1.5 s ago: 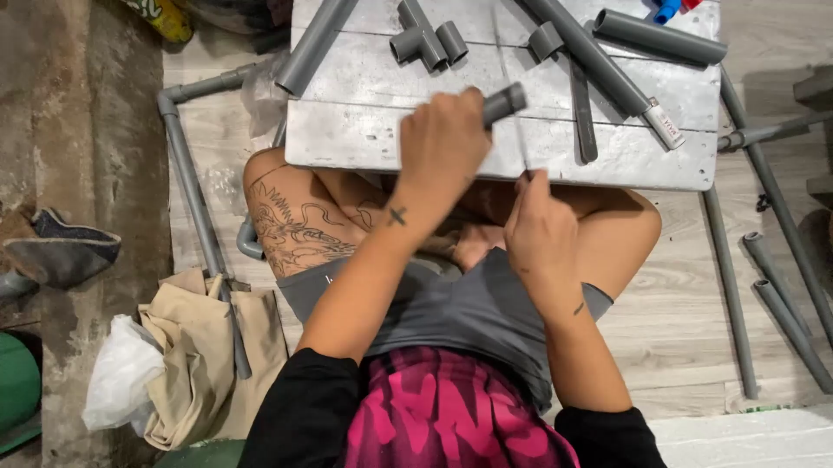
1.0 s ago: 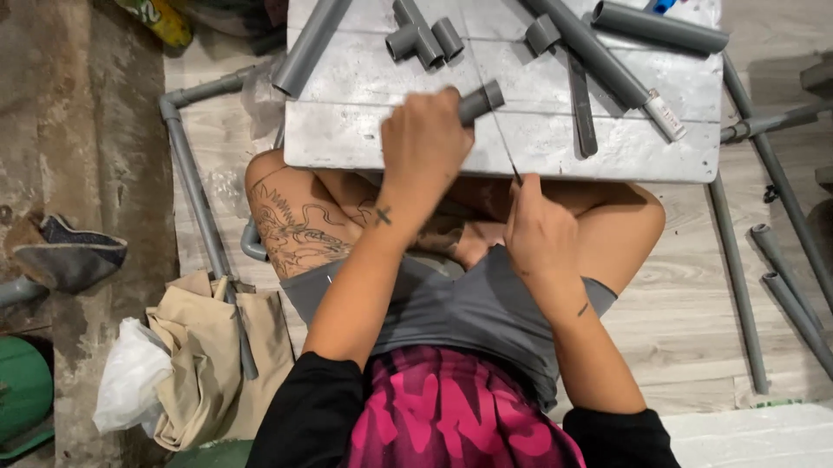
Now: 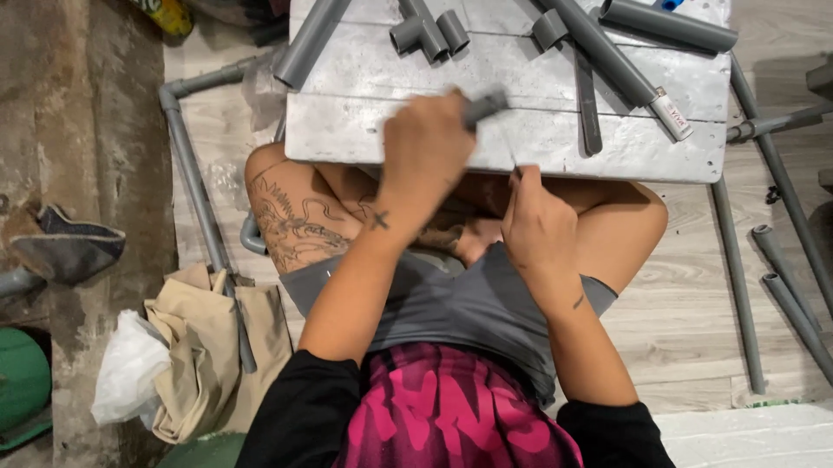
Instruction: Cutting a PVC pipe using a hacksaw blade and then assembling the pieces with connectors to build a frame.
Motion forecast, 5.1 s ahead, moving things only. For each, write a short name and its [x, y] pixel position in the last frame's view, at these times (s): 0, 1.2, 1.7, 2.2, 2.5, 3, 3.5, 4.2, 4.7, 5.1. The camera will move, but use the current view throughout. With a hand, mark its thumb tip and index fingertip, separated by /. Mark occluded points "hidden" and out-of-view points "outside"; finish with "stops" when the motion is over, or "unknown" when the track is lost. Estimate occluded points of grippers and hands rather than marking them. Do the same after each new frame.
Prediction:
short gray PVC pipe: [469, 113] [478, 151] [478, 139] [489, 142] [493, 131] [483, 130] [482, 142] stops
thin hacksaw blade: [497, 99] [497, 102] [509, 112] [513, 100] [507, 93] [501, 100] [500, 100] [490, 105] stops
left hand: [453, 116]/[453, 116] [483, 163]/[473, 135] [454, 132]/[471, 126] [491, 148]/[495, 116] [496, 137]/[502, 108] [484, 128]/[502, 104] [497, 145]/[489, 121] [491, 150]/[486, 127] stops
right hand: [512, 177]/[516, 176] [513, 190]/[505, 195] [521, 187]/[503, 191] [524, 186]/[504, 193] [530, 176]/[510, 184] [533, 176]/[515, 186] [530, 174]/[513, 183] [520, 185]/[512, 190] [517, 196]/[520, 203] [514, 190]/[513, 204]

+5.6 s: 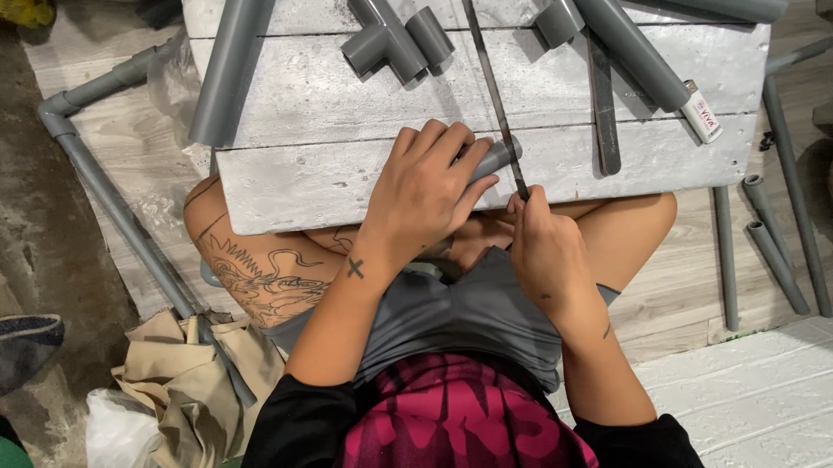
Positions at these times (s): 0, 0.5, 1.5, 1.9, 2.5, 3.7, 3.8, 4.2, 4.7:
short gray PVC pipe: [478, 165] [479, 159] [478, 152] [477, 146] stops
thin hacksaw blade: [493, 90] [493, 92] [492, 109] [514, 177] [513, 175] [521, 169] stops
left hand: [495, 171]/[487, 143] [493, 161]/[485, 132] [503, 150]/[482, 125] [492, 152]/[486, 121] [490, 153]/[485, 120] [486, 145]/[481, 113] [487, 145]/[481, 113] [480, 149]/[481, 114] [484, 149]/[488, 117]
right hand: [522, 202]/[518, 213] [525, 204]/[523, 213] [528, 234]/[525, 239] [542, 292]/[540, 281] [544, 287]/[541, 278] [559, 288]/[560, 256] [560, 289]/[556, 260] [554, 292]/[554, 263] [552, 293]/[542, 265]

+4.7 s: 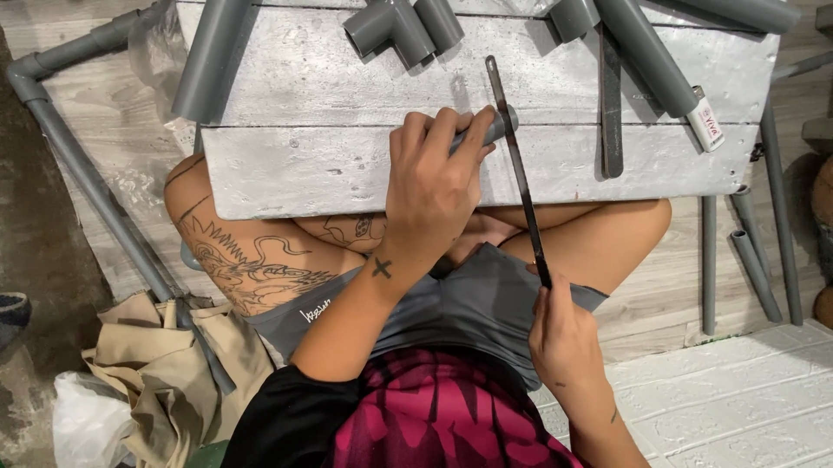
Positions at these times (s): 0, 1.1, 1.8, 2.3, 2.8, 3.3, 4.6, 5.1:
short gray PVC pipe: [476, 133] [479, 139] [466, 124] [478, 134] [478, 131] [480, 133] [499, 120] [507, 120]
thin hacksaw blade: [518, 172] [513, 123] [510, 132] [511, 134] [514, 142] [515, 141] [520, 44] [530, 46]
left hand: [482, 143]/[489, 109] [485, 142]/[493, 114] [490, 127]/[480, 102] [499, 137]/[494, 115] [504, 135]/[496, 112] [507, 137]/[495, 116] [519, 133]/[512, 106] [526, 134]/[519, 105]
right hand: [541, 296]/[533, 266] [527, 252]/[526, 232] [545, 252]/[539, 256] [527, 260]/[521, 258] [530, 269]/[531, 280] [521, 262]/[518, 257] [512, 189]/[513, 202] [518, 199]/[516, 198]

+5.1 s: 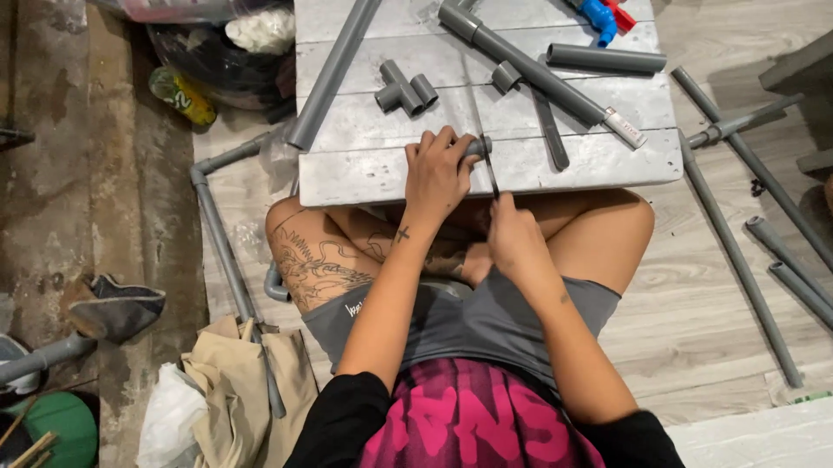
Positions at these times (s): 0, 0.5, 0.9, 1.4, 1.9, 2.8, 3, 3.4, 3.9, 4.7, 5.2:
thin hacksaw blade: [480, 126] [483, 130] [483, 123] [480, 117] [485, 128] [481, 121] [478, 119] [476, 136] [493, 155] stops
left hand: [478, 155]/[471, 143] [477, 153]/[470, 139] [476, 147]/[470, 132] [474, 144]/[468, 131] [475, 141]/[469, 128] [475, 149]/[468, 132] [474, 149]/[467, 129] [464, 144]/[454, 124] [453, 149]/[447, 126] [510, 251]/[538, 225] [527, 226]/[518, 227]
right hand: [498, 212]/[500, 216] [501, 211]/[501, 216] [496, 189]/[497, 198] [490, 188]/[492, 201] [494, 206]/[496, 211] [494, 184]/[495, 200] [495, 183]/[495, 200] [497, 190]/[506, 180] [533, 211]/[530, 217] [511, 237]/[527, 181] [495, 220]/[511, 177]

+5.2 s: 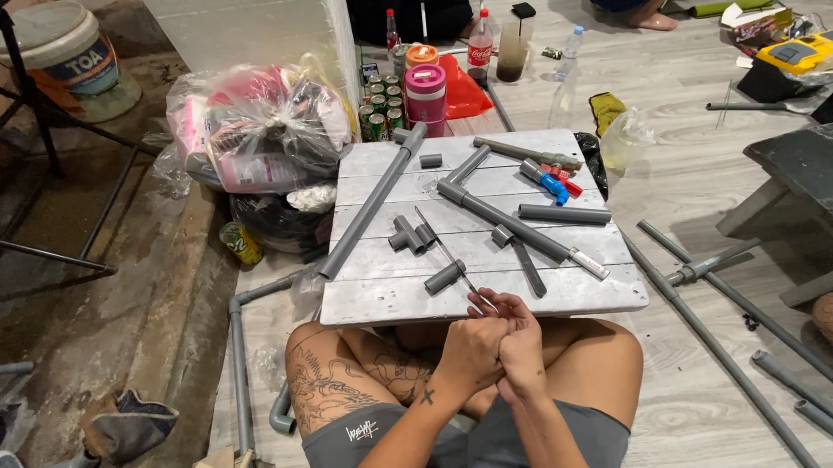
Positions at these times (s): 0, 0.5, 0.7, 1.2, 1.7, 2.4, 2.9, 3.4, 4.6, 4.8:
short gray PVC pipe: [444, 277] [444, 277] [444, 277] [432, 292] [423, 303] [423, 313] [441, 289] [442, 306] [467, 294] [467, 295]
thin hacksaw blade: [450, 259] [450, 259] [450, 259] [420, 289] [399, 311] [406, 318] [432, 268] [442, 287] [470, 266] [469, 268]
left hand: [510, 339]/[503, 340] [461, 289]/[463, 298] [501, 350]/[521, 287] [429, 274]/[416, 232] [425, 290]/[423, 278] [394, 283]/[406, 279] [421, 317]/[429, 300] [442, 311]/[446, 308] [471, 303]/[466, 287] [475, 303]/[466, 291]
right hand: [487, 338]/[494, 300] [531, 310]/[521, 297] [486, 337]/[490, 285] [540, 323]/[583, 266] [455, 338]/[450, 318] [436, 318]/[428, 300] [445, 301]/[452, 287] [508, 308]/[523, 289] [490, 333]/[493, 325] [495, 325]/[494, 327]

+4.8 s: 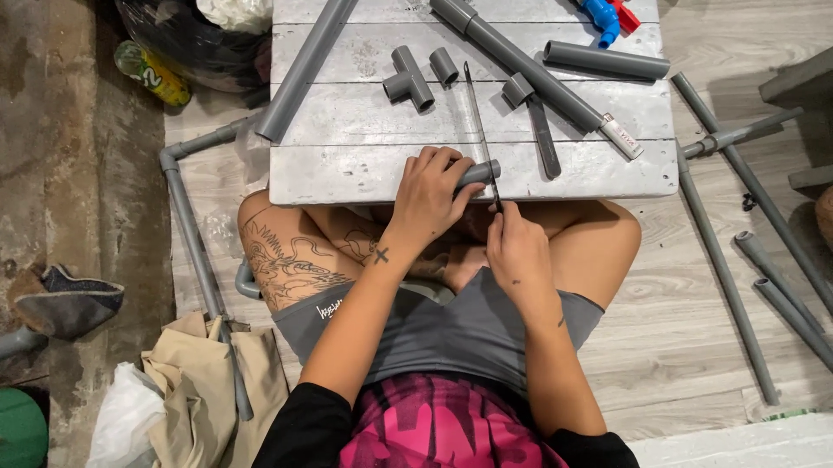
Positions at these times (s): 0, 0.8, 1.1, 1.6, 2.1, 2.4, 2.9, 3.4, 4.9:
right hand: [501, 214]/[497, 212] [496, 210]/[494, 221] [496, 211]/[493, 220] [498, 208]/[495, 218] [495, 224]/[495, 233] [496, 226]/[498, 229] [495, 209]/[498, 223] [495, 207]/[499, 221] [494, 208]/[498, 231]

